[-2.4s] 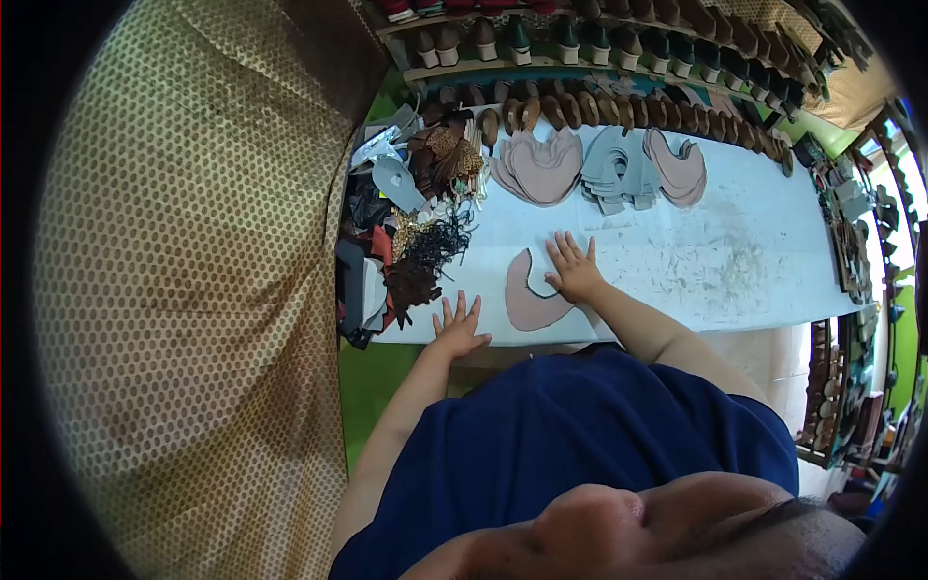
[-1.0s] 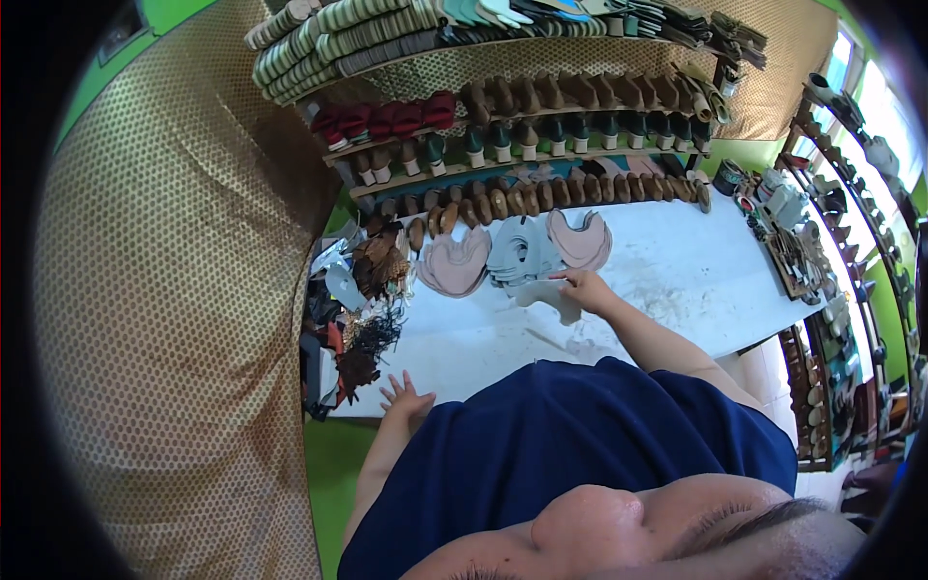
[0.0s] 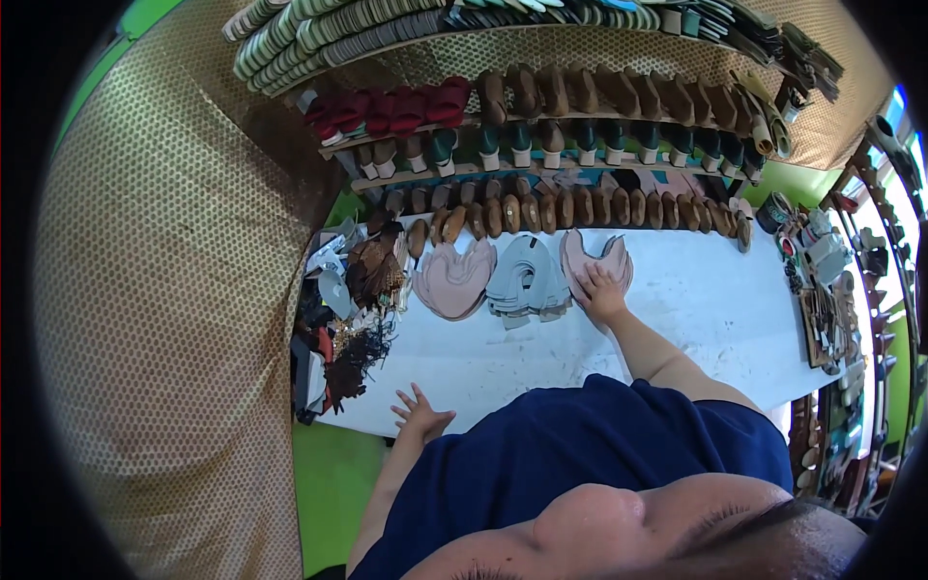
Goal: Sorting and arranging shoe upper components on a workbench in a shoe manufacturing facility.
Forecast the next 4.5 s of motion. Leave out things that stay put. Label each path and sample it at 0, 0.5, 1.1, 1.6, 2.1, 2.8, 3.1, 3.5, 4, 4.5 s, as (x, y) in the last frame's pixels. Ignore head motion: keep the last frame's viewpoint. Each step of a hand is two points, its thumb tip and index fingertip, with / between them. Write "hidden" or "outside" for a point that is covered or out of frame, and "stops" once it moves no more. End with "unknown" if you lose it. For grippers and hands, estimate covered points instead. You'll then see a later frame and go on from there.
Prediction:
pink U-shaped shoe upper: (455, 294) (455, 294) (451, 294) (451, 268) (454, 286) (464, 278) (456, 279) (456, 283) (461, 196) (485, 273)
right hand: (583, 296)/(579, 277) (490, 307)/(479, 283) (468, 295)/(468, 290) (465, 259)/(462, 252) (467, 282)/(472, 279) (492, 238)/(499, 237) (467, 239)/(473, 234) (469, 278)/(468, 270) (484, 185)/(486, 181) (499, 250)/(500, 242)

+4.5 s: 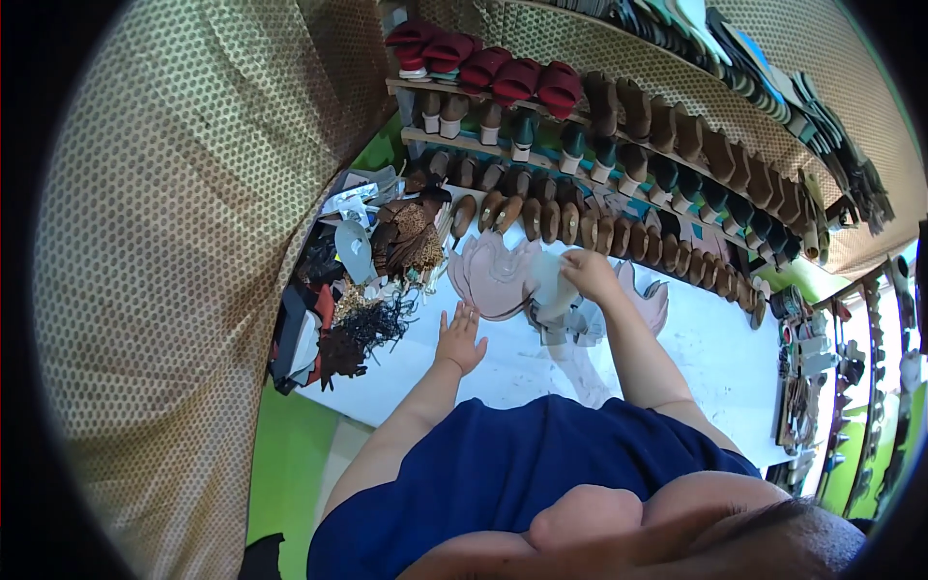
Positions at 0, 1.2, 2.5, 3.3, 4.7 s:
pink U-shaped shoe upper: (555, 287) (490, 377) stops
thin black strip: hidden hidden (405, 307) (433, 337) (450, 303)
left hand: (485, 341)/(476, 306) (420, 380)/(395, 354) unknown
right hand: (564, 263)/(565, 254) (511, 393)/(497, 386) (420, 296)/(423, 293) (465, 315)/(464, 310) (431, 359)/(424, 349)

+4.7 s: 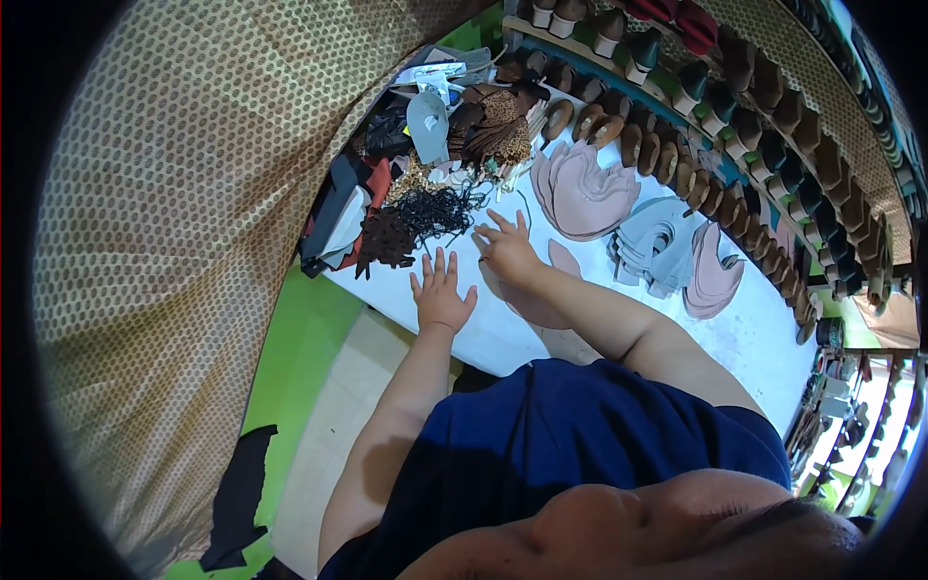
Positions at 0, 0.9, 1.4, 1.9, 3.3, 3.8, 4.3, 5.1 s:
thin black strip: (523, 207) (614, 281) (510, 290) (503, 282) (539, 293) (541, 293) (535, 299) (541, 305)
right hand: (488, 264)/(482, 251) (624, 273)/(630, 271) (516, 295)/(513, 287) (510, 287)/(506, 279) (584, 320)/(584, 311) (585, 317)/(582, 301) (576, 330)/(573, 315) (585, 338)/(585, 330)

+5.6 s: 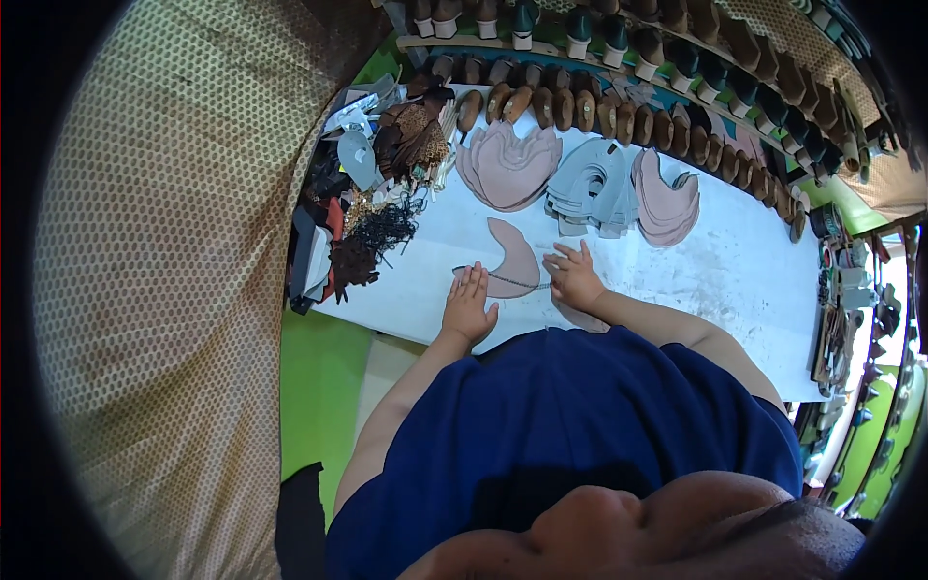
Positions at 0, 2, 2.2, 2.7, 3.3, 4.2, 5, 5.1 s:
pink U-shaped shoe upper: (516, 277) (516, 277) (516, 277) (507, 286) (506, 301) (498, 293) (497, 291) (497, 286)
left hand: (494, 305)/(483, 269) (496, 305)/(491, 270) (496, 304)/(483, 266) (491, 304)/(484, 266) (467, 287)/(451, 277) (500, 309)/(492, 273) (506, 304)/(501, 270) (508, 297)/(498, 263)
right hand: (556, 283)/(548, 270) (518, 289)/(503, 267) (524, 292)/(511, 272) (527, 303)/(523, 300) (554, 284)/(550, 261) (543, 270)/(542, 265) (534, 247)/(525, 222) (534, 248)/(525, 223)

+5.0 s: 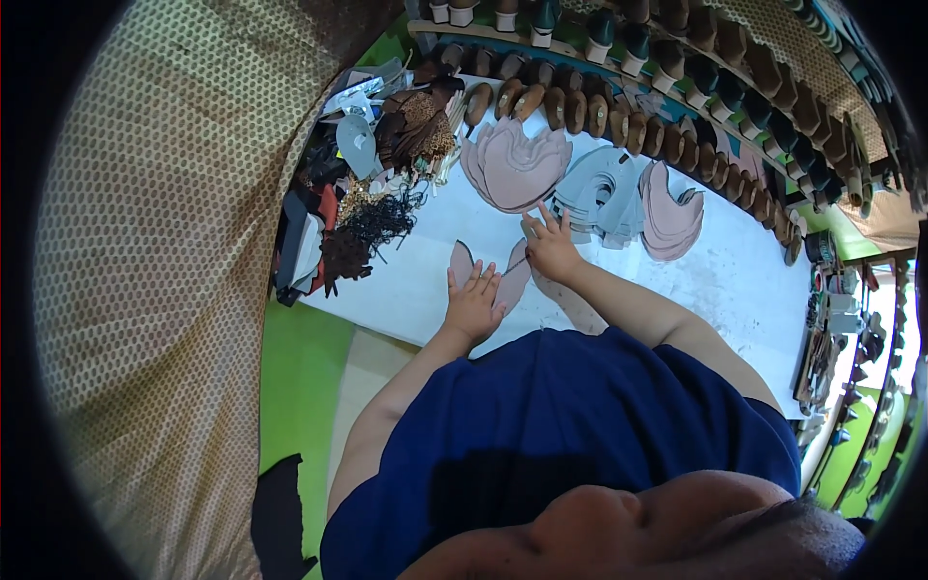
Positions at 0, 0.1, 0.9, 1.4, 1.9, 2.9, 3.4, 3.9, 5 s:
thin black strip: (500, 274) (501, 273) (482, 270) (477, 264) (477, 263) (476, 262) (485, 274) stops
left hand: (501, 307)/(499, 273) (504, 300)/(496, 265) (509, 302)/(506, 265) (512, 287)/(512, 253) (514, 285)/(513, 252) (513, 286)/(513, 251) (444, 283)/(417, 254) (425, 283)/(392, 262) unknown
right hand: (534, 251)/(527, 224) (534, 252)/(527, 226) (518, 240)/(505, 219) (520, 248)/(519, 234) (523, 248)/(519, 225) (531, 254)/(521, 236) (534, 283)/(527, 248) unknown

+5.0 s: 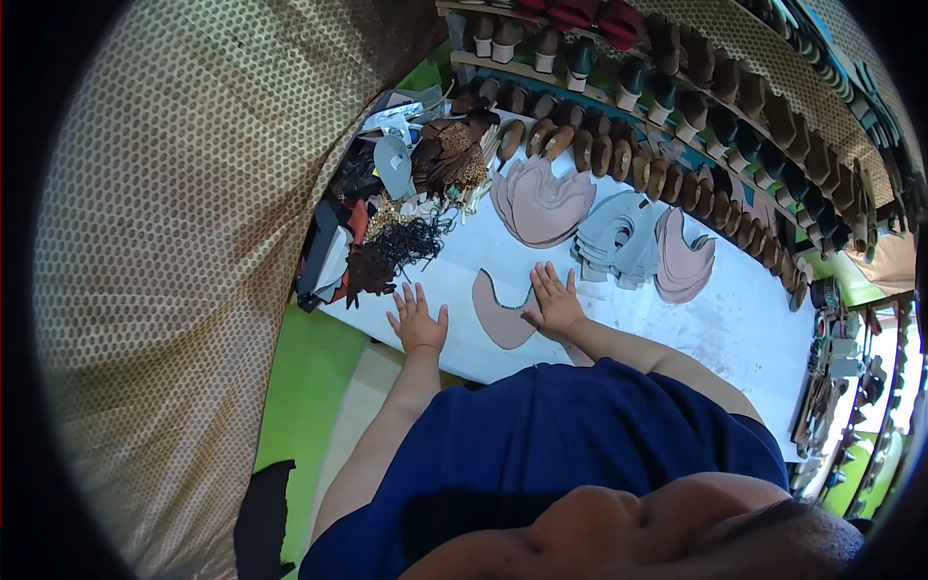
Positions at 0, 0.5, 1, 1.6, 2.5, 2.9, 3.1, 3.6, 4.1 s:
right hand: (525, 312)/(536, 272) (525, 344)/(510, 301) (520, 320)/(527, 275) (486, 321)/(485, 277) (501, 324)/(484, 286) (503, 311)/(500, 272) (499, 333)/(492, 291) (484, 319)/(485, 275) (509, 358)/(492, 333)

